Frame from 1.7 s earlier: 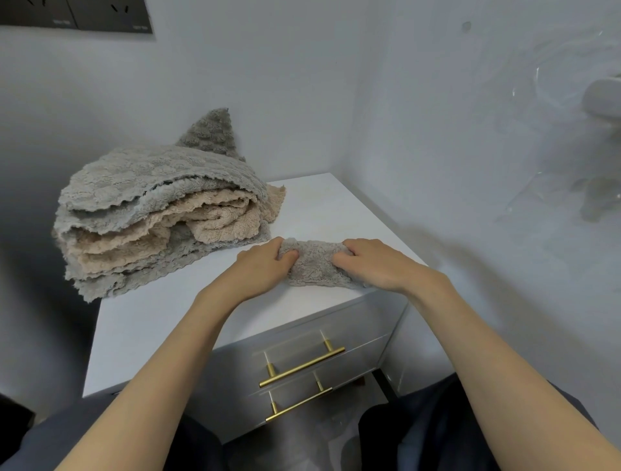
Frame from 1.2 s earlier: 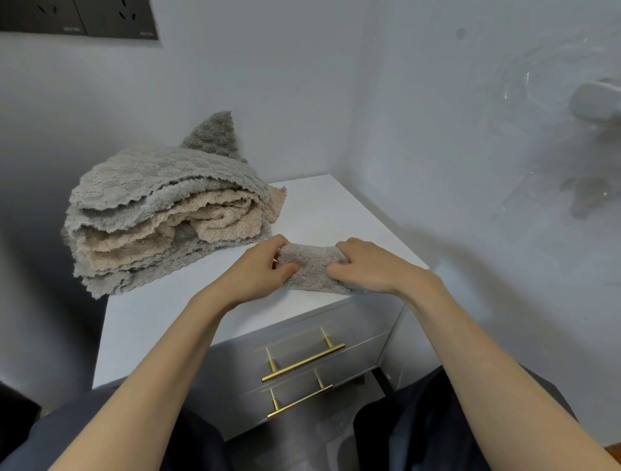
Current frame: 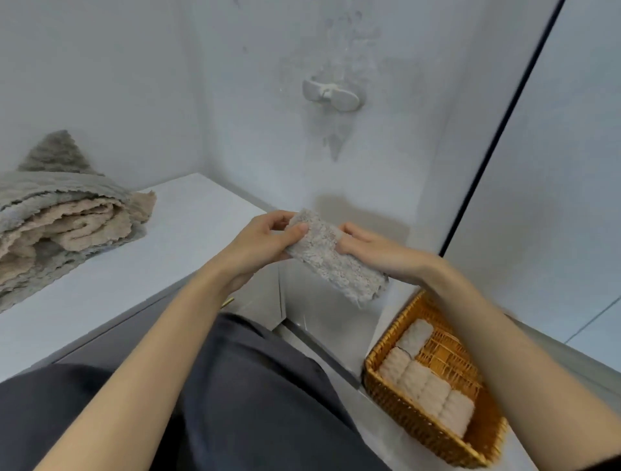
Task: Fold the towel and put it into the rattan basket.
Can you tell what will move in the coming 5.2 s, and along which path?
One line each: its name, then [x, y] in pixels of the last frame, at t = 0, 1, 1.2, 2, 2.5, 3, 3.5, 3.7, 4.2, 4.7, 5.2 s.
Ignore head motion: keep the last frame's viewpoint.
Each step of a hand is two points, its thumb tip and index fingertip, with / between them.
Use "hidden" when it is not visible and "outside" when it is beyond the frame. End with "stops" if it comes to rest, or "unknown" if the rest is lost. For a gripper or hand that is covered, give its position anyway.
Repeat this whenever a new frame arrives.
gray textured towel: [332, 258] [452, 354] [443, 350] [431, 348] [430, 345] [430, 347] [436, 344] [436, 344] [436, 344] hidden hidden
gray textured towel: [39, 182] [39, 182] [39, 182] [39, 182] [39, 182] [39, 182] [39, 182] [39, 182] [39, 182] [39, 182] [24, 197]
left hand: [306, 227]/[312, 224] [413, 334]/[420, 331] [411, 333]/[418, 331] [411, 328]/[420, 329] [413, 325]/[422, 327] [412, 328]/[422, 328] [407, 326]/[414, 324] [392, 313]/[398, 311] [265, 243]/[277, 233] [13, 226]/[19, 202] [30, 232]/[17, 205]
right hand: [330, 244]/[331, 249] [452, 352]/[457, 358] [441, 343]/[447, 354] [436, 354]/[435, 352] [433, 348]/[439, 337] [427, 357]/[434, 340] [420, 341]/[415, 333] [413, 339]/[405, 328] [318, 264]/[306, 258] [155, 208]/[139, 200] [58, 193]/[41, 174]

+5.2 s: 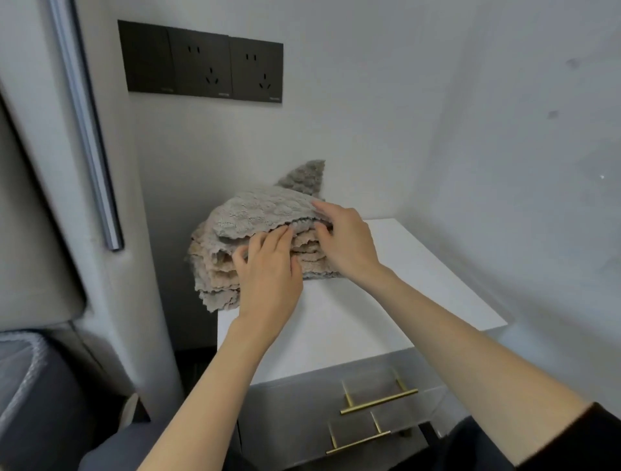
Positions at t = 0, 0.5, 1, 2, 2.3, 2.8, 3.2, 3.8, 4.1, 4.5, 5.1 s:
gray textured towel: [272, 206] [334, 203] [397, 275] [411, 303] [418, 303] [402, 292] [393, 253] [390, 308] stops
left hand: [290, 251]/[288, 223] [298, 263]/[291, 225] [341, 267]/[341, 255] [397, 295]/[358, 275] [397, 299]/[372, 289] [349, 250]/[349, 257] [330, 221]/[334, 226] [339, 268]/[334, 266] [344, 282]/[325, 297] [340, 274]/[334, 287] [341, 287]/[326, 292]
right hand: [318, 221]/[310, 200] [394, 188]/[390, 179] [453, 255]/[458, 260] [449, 275]/[461, 286] [475, 293]/[487, 299] [483, 255]/[501, 269] [512, 228]/[499, 236] [456, 280]/[459, 282] [463, 284]/[488, 300] [473, 273]/[477, 279] [479, 291]/[485, 294]

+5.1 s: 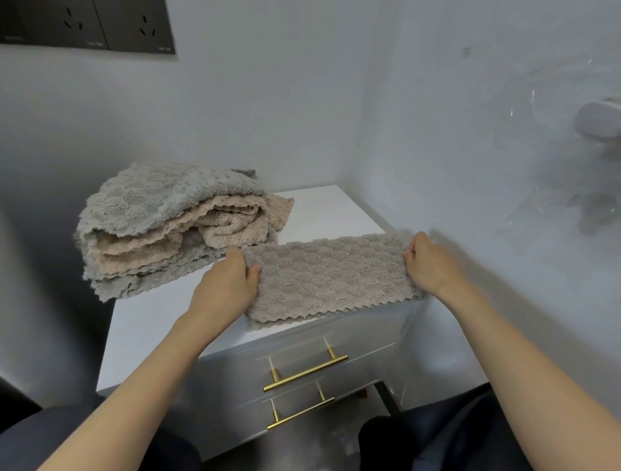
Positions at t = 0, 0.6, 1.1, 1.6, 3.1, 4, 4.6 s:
gray textured towel: [332, 278] [339, 276] [333, 264] [327, 241] stops
left hand: [258, 260]/[242, 267] [305, 256]/[303, 240] [292, 242]/[281, 248] [302, 254]/[283, 258] [300, 277]/[312, 244] [297, 254]/[277, 271] [296, 256]/[283, 273]
right hand: [408, 250]/[414, 253] [393, 264]/[409, 265] [396, 210]/[390, 211] [336, 210]/[333, 168] [358, 278]/[352, 265] [362, 256]/[369, 266] [361, 254]/[353, 246]

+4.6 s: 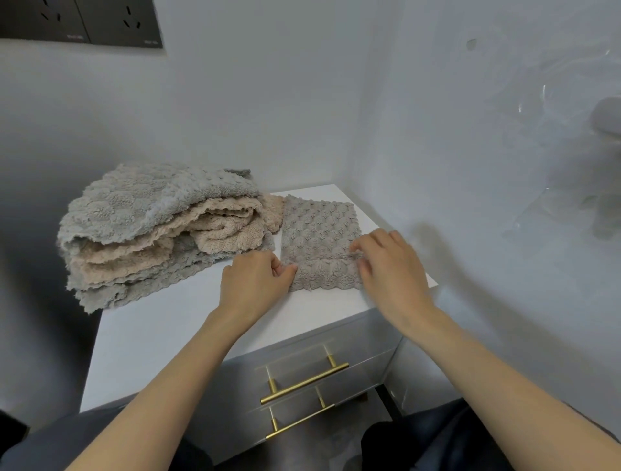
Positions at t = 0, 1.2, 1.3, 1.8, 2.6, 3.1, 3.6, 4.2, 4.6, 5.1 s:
gray textured towel: [323, 245] [325, 244] [324, 245] [325, 245] [323, 252] [328, 251] [327, 253] [326, 250] [329, 263] [326, 262]
left hand: [293, 261]/[280, 278] [295, 278]/[307, 265] [300, 281]/[306, 260] [291, 260]/[294, 263] [295, 253]/[282, 259] [296, 255]/[283, 259] [292, 255]/[294, 248] [292, 271]/[300, 253] [294, 255]/[274, 278] [294, 257]/[283, 262]
right hand: [362, 258]/[352, 249] [363, 282]/[343, 250] [366, 279]/[343, 249] [371, 267]/[356, 260] [362, 270]/[345, 250] [319, 287]/[309, 249] [352, 281]/[347, 247] [367, 273]/[349, 252] [366, 251]/[368, 248] [370, 252]/[360, 242]

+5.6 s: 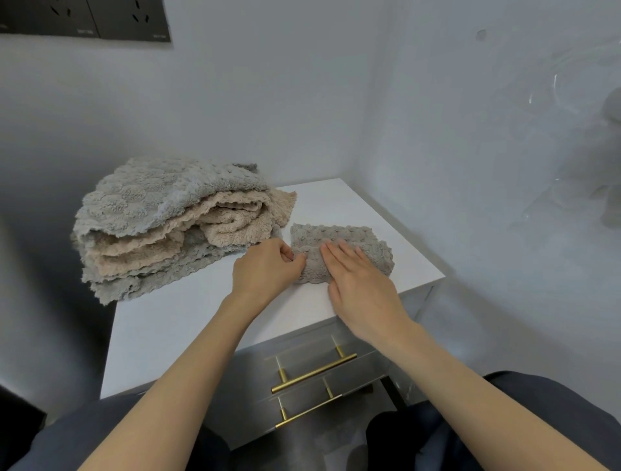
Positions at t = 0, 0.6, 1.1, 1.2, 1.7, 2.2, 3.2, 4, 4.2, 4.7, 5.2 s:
gray textured towel: [340, 253] [336, 254] [338, 255] [339, 258] [332, 260] [331, 266] [582, 366] outside outside outside outside
left hand: [305, 250]/[293, 257] [304, 258]/[320, 246] [306, 258]/[308, 251] [302, 251]/[294, 264] [294, 244]/[282, 260] [302, 249]/[289, 265] [486, 272]/[473, 274] outside outside outside outside
right hand: [330, 272]/[321, 236] [360, 269]/[355, 234] [370, 257]/[358, 247] [368, 251]/[363, 248] [361, 241]/[361, 246] [360, 257]/[375, 267] [532, 314]/[521, 300] outside outside outside outside

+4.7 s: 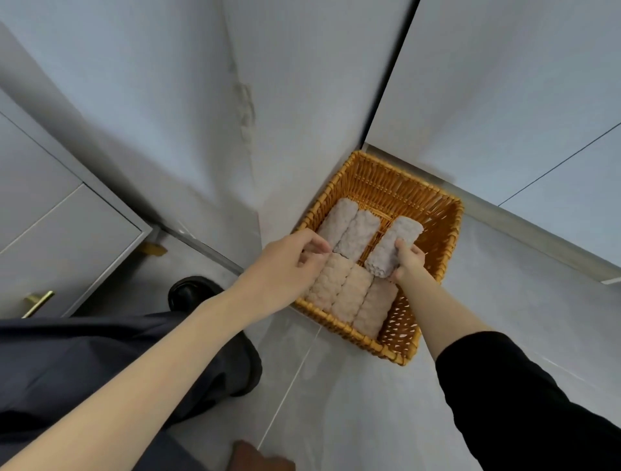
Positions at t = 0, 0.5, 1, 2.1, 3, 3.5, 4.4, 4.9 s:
gray textured towel: [392, 246] [378, 244] [377, 244] [368, 281] hidden hidden hidden hidden
left hand: [325, 251]/[337, 250] [329, 251]/[342, 249] [327, 253]/[341, 252] [170, 245]/[188, 234] unknown
right hand: [394, 240]/[401, 245] [379, 246]/[390, 244] [383, 248]/[389, 233] [250, 287]/[234, 269] unknown

